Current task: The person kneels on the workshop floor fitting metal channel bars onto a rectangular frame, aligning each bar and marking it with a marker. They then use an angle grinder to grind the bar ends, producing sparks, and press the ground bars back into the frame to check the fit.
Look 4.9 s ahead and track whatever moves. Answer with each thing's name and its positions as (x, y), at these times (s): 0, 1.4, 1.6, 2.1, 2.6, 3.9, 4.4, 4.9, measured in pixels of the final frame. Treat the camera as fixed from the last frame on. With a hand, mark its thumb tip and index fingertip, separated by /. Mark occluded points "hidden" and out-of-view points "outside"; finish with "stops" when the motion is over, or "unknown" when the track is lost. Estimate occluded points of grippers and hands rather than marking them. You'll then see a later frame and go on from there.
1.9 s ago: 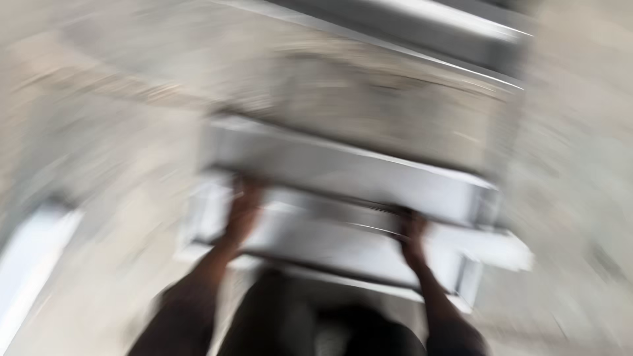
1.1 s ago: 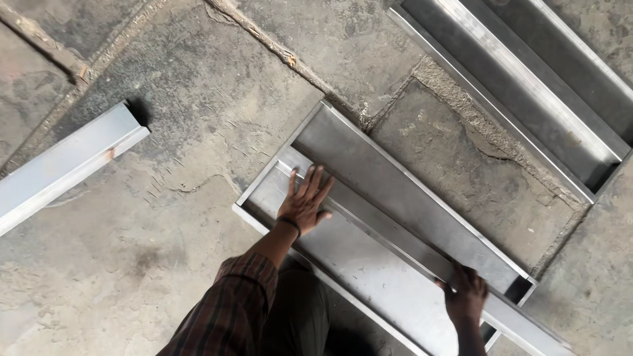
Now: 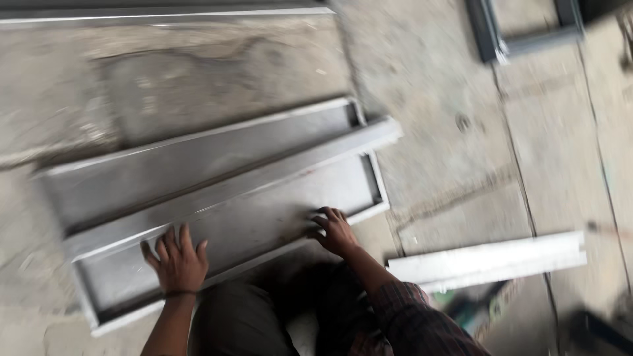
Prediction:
steel channel bar: (237, 188) (268, 195) (266, 195) (269, 195) (272, 189) (266, 200) (268, 199) (270, 196)
left hand: (214, 234)/(186, 207) (306, 206)/(296, 185) (307, 206)/(298, 186) (309, 205)/(298, 183) (318, 196)/(312, 174) (310, 208)/(303, 187) (312, 207)/(305, 186) (315, 206)/(307, 185)
right hand: (304, 235)/(305, 218) (375, 183)/(373, 179) (369, 178)/(367, 173) (367, 181)/(362, 177) (370, 180)/(365, 178) stops

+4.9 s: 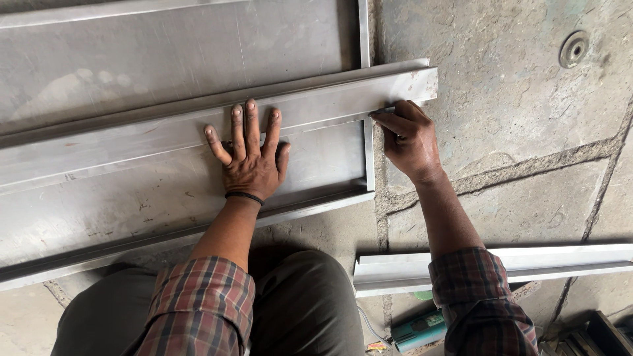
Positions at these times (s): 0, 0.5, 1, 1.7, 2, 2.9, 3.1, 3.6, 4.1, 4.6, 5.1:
steel channel bar: (208, 124) (208, 125) (211, 125) (206, 131) (211, 132) (209, 132) (211, 132) (212, 132) (215, 127) (179, 137) (162, 134)
rectangular steel tray frame: (183, 119) (183, 119) (183, 119) (183, 119) (183, 119) (183, 119) (183, 119) (183, 119) (183, 119) (146, 146) (100, 130)
thin metal marking scribe: (378, 113) (380, 112) (382, 112) (382, 72) (379, 73) (379, 76) (380, 76) (380, 74) (385, 63) (468, 132) (468, 132)
left hand: (286, 144)/(276, 112) (288, 144)/(280, 112) (289, 145)/(280, 113) (288, 149)/(279, 118) (290, 148)/(281, 117) (294, 147)/(286, 117) (296, 147)/(288, 118) (296, 147)/(287, 117) (295, 147)/(286, 117) (292, 140)/(274, 98) (274, 146)/(278, 75)
right hand: (384, 120)/(374, 116) (385, 119)/(375, 115) (387, 118)/(379, 116) (383, 70)/(379, 70) (384, 69)/(379, 71) (390, 68)/(381, 77) (389, 67)/(382, 74) (390, 71)/(380, 75) (397, 67)/(393, 70) (374, 145)/(384, 131) (344, 140)/(346, 124)

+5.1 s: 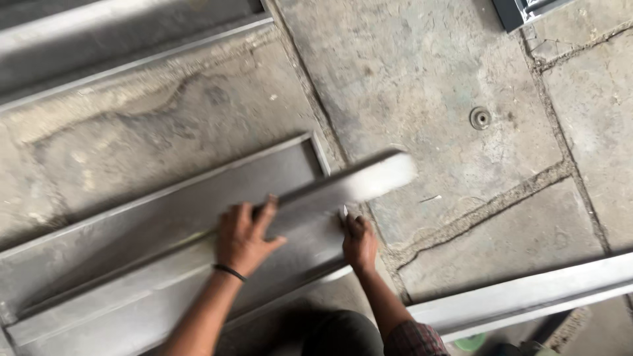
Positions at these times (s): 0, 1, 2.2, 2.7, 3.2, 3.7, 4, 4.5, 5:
steel channel bar: (218, 247) (246, 218) (152, 268) (152, 268) (201, 248) (213, 240) stops
teal angle grinder: hidden outside outside outside (377, 266) (355, 259) stops
left hand: (288, 241)/(280, 196) (267, 263)/(253, 223) outside/(427, 323) outside/(378, 314) (287, 238)/(277, 200) (279, 241)/(272, 204) stops
right hand: (343, 224)/(341, 213) outside outside (408, 347)/(410, 316) (379, 284)/(395, 254) (363, 276)/(373, 251) stops

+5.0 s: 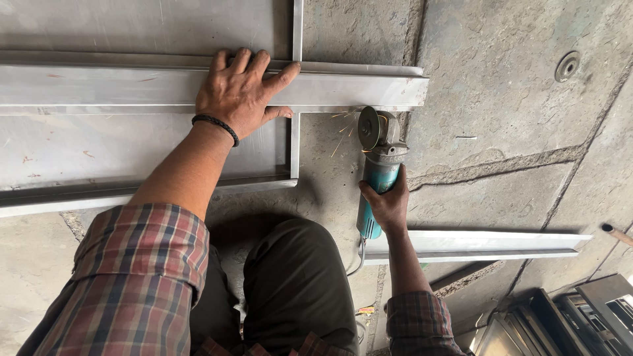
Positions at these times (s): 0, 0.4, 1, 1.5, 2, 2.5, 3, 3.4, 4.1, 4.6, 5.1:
steel channel bar: (208, 85) (204, 83) (168, 82) (175, 97) (159, 96) (148, 95) (133, 91) (143, 100) (158, 101) (147, 100) (150, 98)
teal angle grinder: (380, 172) (381, 171) (388, 199) (388, 200) (386, 193) (388, 189) (390, 189) (391, 192) (394, 166) (395, 163) (390, 170)
left hand: (288, 116)/(297, 64) (290, 114)/(300, 61) (262, 106)/(299, 81) (264, 102)/(272, 88) (268, 98)/(276, 86) (276, 98)/(280, 85) (278, 94)/(283, 80) (279, 94)/(272, 86) (291, 108)/(271, 97) (291, 106)/(276, 93) (287, 90)/(278, 86)
right hand: (361, 184)/(381, 167) (364, 184)/(383, 166) (372, 207)/(389, 187) (371, 211)/(391, 190) (368, 203)/(389, 186) (369, 199)/(391, 182) (370, 199)/(393, 181) (371, 202)/(392, 183) (374, 177)/(395, 159) (374, 175)/(394, 158) (371, 180)/(391, 163)

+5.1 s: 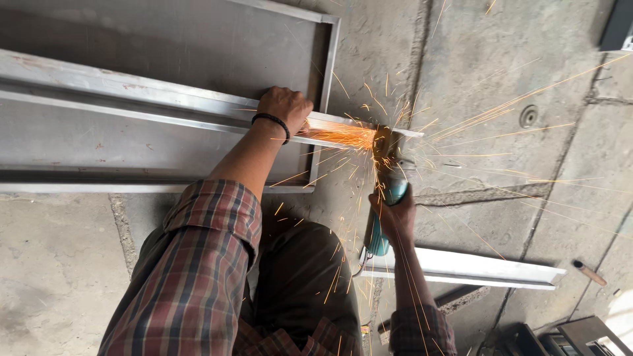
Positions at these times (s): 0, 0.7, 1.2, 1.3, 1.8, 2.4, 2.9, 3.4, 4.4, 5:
steel channel bar: (208, 109) (216, 133) (240, 133) (245, 135) (244, 130) (223, 129) (207, 126) (189, 119) (183, 116) (202, 118)
teal angle grinder: (389, 190) (393, 221) (381, 206) (383, 209) (385, 203) (390, 201) (389, 201) (387, 200) (386, 204) (391, 214)
left hand: (310, 116)/(302, 113) (300, 162)/(321, 129) (280, 159)/(315, 120) (275, 155)/(314, 117) (266, 151)/(311, 113) (273, 155)/(315, 113) (280, 154)/(316, 113) (282, 154)/(319, 111) (280, 151)/(321, 112) (280, 151)/(316, 116)
right hand: (373, 197)/(390, 184) (378, 229)/(391, 215) (366, 218)/(383, 201) (367, 219)/(383, 202) (369, 214)/(385, 201) (371, 213)/(387, 198) (378, 210)/(392, 191) (377, 205)/(387, 187) (372, 208)/(385, 197) (375, 220)/(389, 207)

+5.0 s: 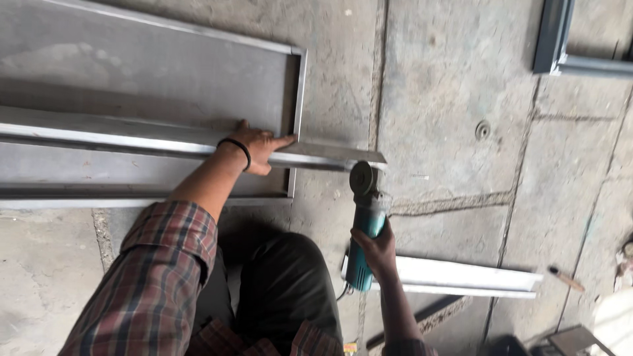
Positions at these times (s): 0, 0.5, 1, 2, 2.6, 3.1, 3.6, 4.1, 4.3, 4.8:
steel channel bar: (188, 140) (186, 142) (181, 142) (183, 152) (192, 153) (189, 156) (193, 167) (207, 171) stops
teal angle grinder: (368, 224) (366, 221) (366, 219) (366, 230) (358, 231) (366, 256) (358, 234) (361, 233) stops
left hand: (261, 170)/(294, 137) (262, 170)/(296, 140) (263, 169)/(295, 140) (284, 155)/(269, 148) (277, 147)/(273, 141) (270, 194)/(271, 164) (265, 190)/(267, 158) (262, 171)/(285, 161) stops
right hand: (353, 231)/(366, 219) (352, 229)/(367, 217) (351, 227)/(367, 215) (353, 235)/(366, 222) (344, 240)/(356, 227) (352, 261)/(364, 246) (344, 242)/(358, 228) stops

